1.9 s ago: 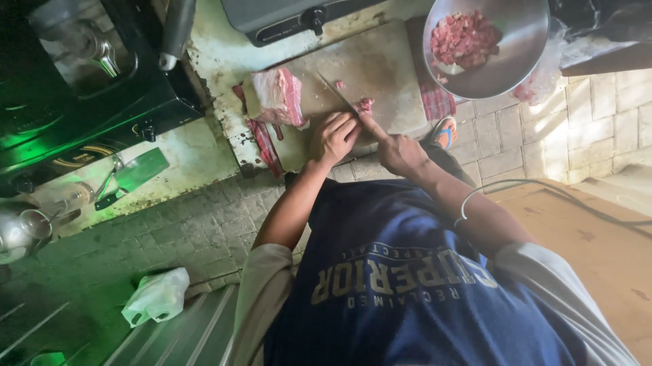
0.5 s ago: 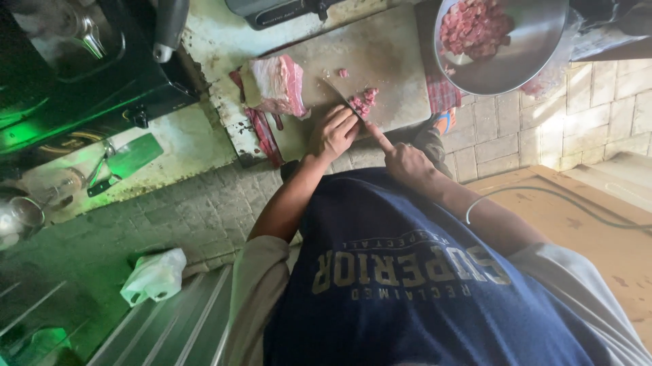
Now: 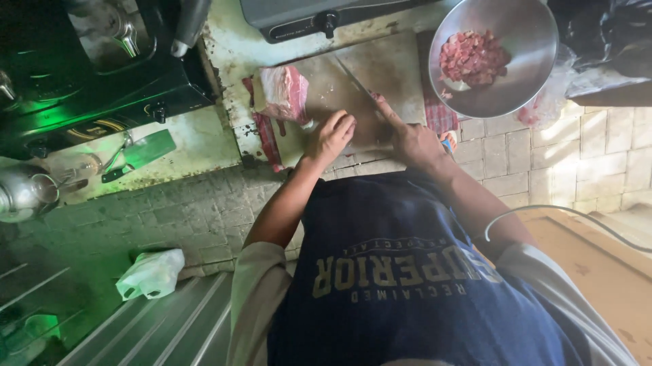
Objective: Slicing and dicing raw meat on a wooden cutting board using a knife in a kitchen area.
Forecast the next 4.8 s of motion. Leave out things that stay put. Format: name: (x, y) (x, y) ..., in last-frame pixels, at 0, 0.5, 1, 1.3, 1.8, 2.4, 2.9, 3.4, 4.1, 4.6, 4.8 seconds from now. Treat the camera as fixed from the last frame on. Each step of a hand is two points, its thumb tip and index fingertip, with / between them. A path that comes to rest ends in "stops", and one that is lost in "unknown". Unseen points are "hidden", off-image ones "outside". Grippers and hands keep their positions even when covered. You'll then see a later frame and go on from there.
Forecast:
large kitchen knife: (371, 96) (374, 107) (386, 115) (381, 111) (378, 119) (369, 96) (377, 116) (373, 102) (378, 124) stops
small diced meat pieces: (368, 106) (373, 100) (381, 99) (379, 95) (376, 102) (376, 92) (378, 99) (379, 95) (378, 98) (381, 94) (381, 93)
left hand: (352, 125)/(351, 121) (365, 116)/(367, 108) (371, 108)/(375, 103) (369, 112)/(370, 104) (368, 108)/(369, 104) (360, 97)/(361, 82) (371, 112)/(374, 107) (372, 111)/(374, 108) (369, 119)/(369, 118) (370, 115)/(372, 107) (370, 115)/(372, 108)
right hand: (396, 134)/(375, 100) (391, 143)/(379, 109) (416, 146)/(398, 120) (415, 153)/(395, 124) (414, 159)/(394, 130) (399, 135)/(379, 106) (411, 156)/(384, 128) (399, 140)/(384, 108) (403, 157)/(385, 129) (414, 160)/(392, 133) (410, 155)/(388, 129)

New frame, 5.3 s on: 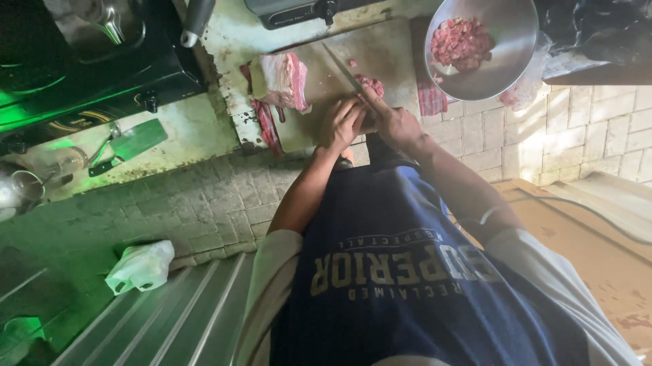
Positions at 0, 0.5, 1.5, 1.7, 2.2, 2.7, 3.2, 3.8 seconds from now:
large kitchen knife: (358, 86) (362, 112) (355, 97) (354, 97) (359, 116) (365, 117) (351, 100) (356, 120)
left hand: (364, 108)/(364, 107) (359, 115)/(358, 114) (355, 109)/(356, 107) (356, 111)/(357, 111) (355, 117)/(353, 116) (355, 113)/(355, 110) (353, 116)/(353, 113) (348, 117)/(348, 115)
right hand: (383, 119)/(365, 88) (385, 142)/(367, 113) (378, 131)/(360, 106) (377, 130)/(361, 99) (381, 145)/(365, 118) (394, 152)/(375, 125) (374, 136)/(360, 104) (384, 155)/(365, 124)

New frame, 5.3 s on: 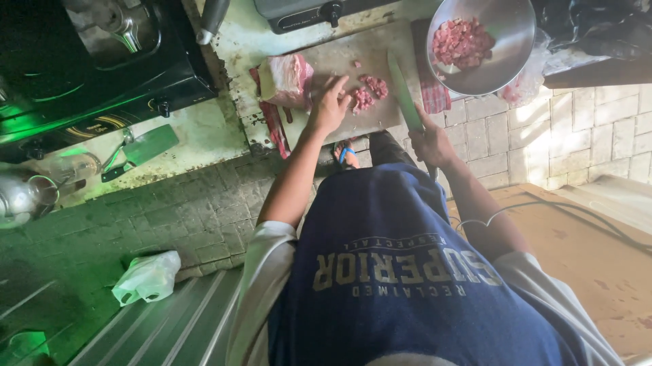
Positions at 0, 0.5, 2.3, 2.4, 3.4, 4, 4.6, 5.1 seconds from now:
large kitchen knife: (406, 104) (390, 117) (518, 90) (498, 83) (402, 129) (432, 114) (484, 85) (396, 113)
left hand: (348, 96)/(349, 78) (351, 92)/(362, 81) (541, 270)/(520, 241) (493, 161)/(560, 265) (360, 116)/(364, 98) (419, 77)/(420, 65) (335, 99)/(331, 81) (291, 102)/(290, 61)
right hand: (414, 132)/(415, 104) (398, 143)/(395, 114) (490, 134)/(517, 98) (480, 122)/(505, 80) (416, 161)/(415, 132) (437, 162)/(441, 128) (479, 130)/(499, 102) (413, 150)/(414, 116)

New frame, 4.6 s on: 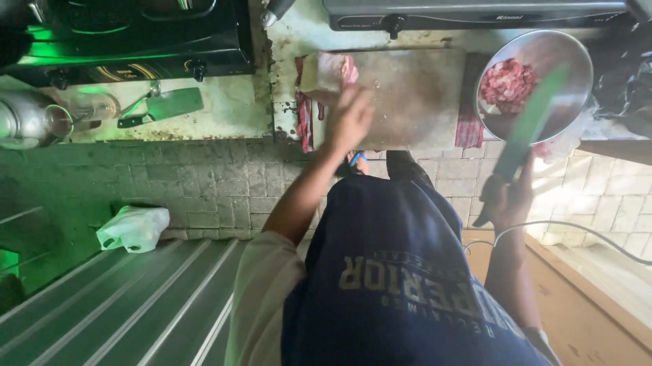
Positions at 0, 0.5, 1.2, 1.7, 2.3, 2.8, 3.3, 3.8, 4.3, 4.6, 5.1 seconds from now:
large kitchen knife: (525, 132) (432, 137) (436, 139) (416, 136) (415, 137) (417, 136) (408, 129) (398, 130) (395, 126) stops
large chunk of raw meat with fat: (331, 73) (336, 81) (357, 86) (369, 115) (373, 120) (364, 107) (370, 109) stops
left hand: (375, 107)/(377, 88) (329, 97)/(339, 57) (367, 113)/(361, 93) (379, 130)/(367, 100) (372, 139)/(364, 101) (353, 106)/(350, 85) (373, 113)/(370, 95) (369, 112)/(374, 105) (365, 112)/(370, 101) stops
right hand: (507, 174)/(535, 152) (439, 178)/(449, 144) (433, 184)/(448, 152) (421, 183)/(429, 150) (420, 186)/(425, 152) (421, 181)/(428, 149) (416, 178)/(420, 147) (415, 164)/(410, 138) (414, 159)/(405, 134) (415, 162)/(404, 135) (411, 158)/(401, 130)

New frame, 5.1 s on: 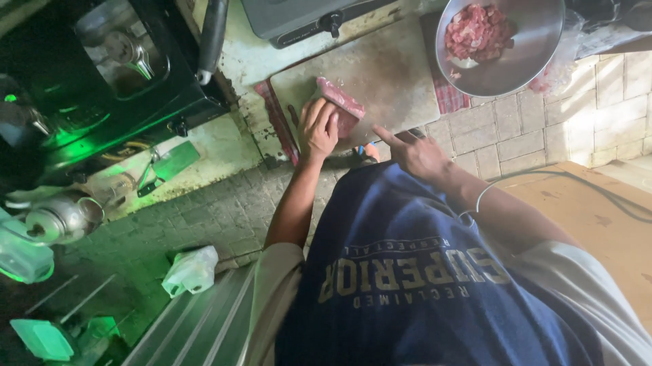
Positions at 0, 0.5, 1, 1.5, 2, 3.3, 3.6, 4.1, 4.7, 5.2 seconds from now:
large kitchen knife: (362, 123) (357, 116) (357, 114) (357, 114) (359, 114) (340, 98) (365, 122) (380, 119) (370, 125) (369, 124)
large chunk of raw meat with fat: (339, 110) (339, 108) (339, 108) (338, 109) (338, 110) (336, 111) (331, 115) (328, 110) (335, 111) (309, 110)
left hand: (336, 115)/(336, 103) (335, 112)/(334, 103) (337, 110)/(335, 105) (335, 112)/(334, 108) (336, 109)/(336, 107) (333, 108)/(334, 107) (325, 110)/(325, 110) (317, 114)/(318, 112) (358, 125)/(345, 110) (327, 124)/(322, 118)
right hand: (393, 146)/(372, 124) (390, 143)/(367, 121) (386, 142)/(363, 117) (378, 141)/(368, 132) (386, 140)/(360, 114) (364, 117)/(345, 99) (402, 153)/(380, 129) (411, 149)/(394, 125) (409, 164)/(390, 138) (408, 155)/(387, 132)

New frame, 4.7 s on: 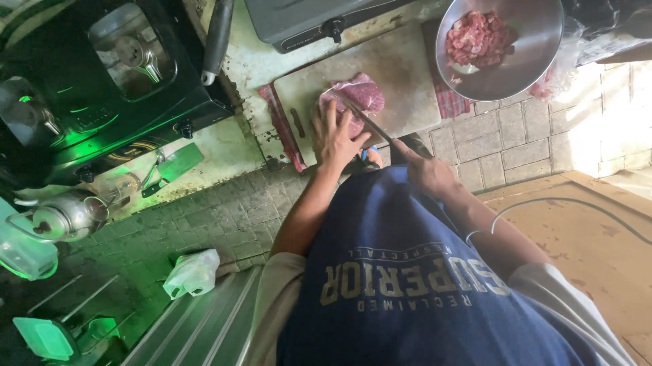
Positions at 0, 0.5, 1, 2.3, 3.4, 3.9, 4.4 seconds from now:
large kitchen knife: (375, 127) (374, 127) (360, 127) (428, 121) (438, 119) (434, 129) (433, 123)
large chunk of raw meat with fat: (340, 114) (315, 112) (329, 131) (291, 100) stops
left hand: (362, 128)/(350, 112) (332, 127)/(327, 120) (337, 148)/(336, 141) (329, 90)/(316, 70) (387, 129)/(385, 128) (385, 145)/(397, 129) (386, 141)/(395, 126)
right hand: (413, 167)/(394, 140) (412, 158)/(391, 134) (387, 146)/(369, 131) (445, 163)/(445, 131) (445, 164)/(452, 131) (440, 170)/(445, 135) (439, 167)/(445, 132)

